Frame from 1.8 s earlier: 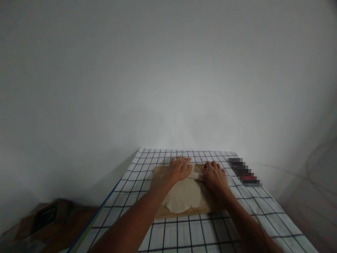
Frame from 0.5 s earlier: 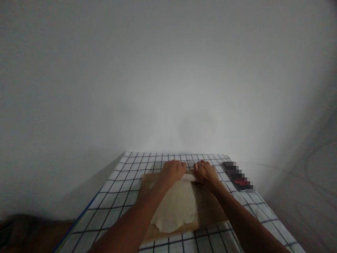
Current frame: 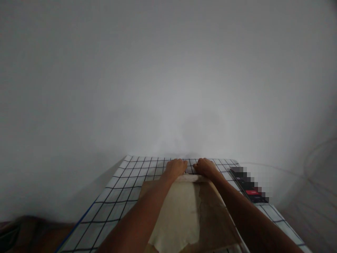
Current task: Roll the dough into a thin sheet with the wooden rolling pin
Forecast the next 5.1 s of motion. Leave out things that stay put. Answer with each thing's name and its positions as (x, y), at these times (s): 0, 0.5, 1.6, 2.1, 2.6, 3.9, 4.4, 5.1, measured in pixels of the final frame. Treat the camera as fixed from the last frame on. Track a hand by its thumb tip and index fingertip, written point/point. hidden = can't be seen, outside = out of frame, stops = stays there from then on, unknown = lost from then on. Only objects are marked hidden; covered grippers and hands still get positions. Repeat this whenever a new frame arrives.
wooden rolling pin: (192, 179) (194, 184) (194, 188) (188, 175) (189, 177) (194, 214) (193, 184) (194, 191)
left hand: (186, 170)/(184, 165) (186, 170)/(183, 168) (185, 178)/(184, 178) (183, 167)/(180, 162) unknown

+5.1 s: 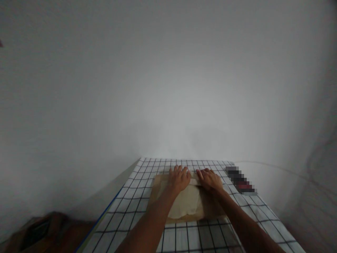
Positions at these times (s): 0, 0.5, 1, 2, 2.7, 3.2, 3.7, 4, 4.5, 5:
wooden rolling pin: (194, 182) (201, 165) (206, 157) stops
flattened dough sheet: (183, 198) (183, 198) (180, 194) (178, 194) (181, 196) (173, 171) (179, 192) (182, 205) (182, 205) (179, 195)
left hand: (189, 172)/(188, 169) (158, 186)/(163, 179) (166, 180)/(166, 179) (173, 175)/(170, 172) (180, 182)/(174, 185) (188, 160)/(183, 161) unknown
right hand: (198, 172)/(199, 174) (208, 176)/(207, 178) (210, 168)/(209, 170) (210, 170)/(209, 173) stops

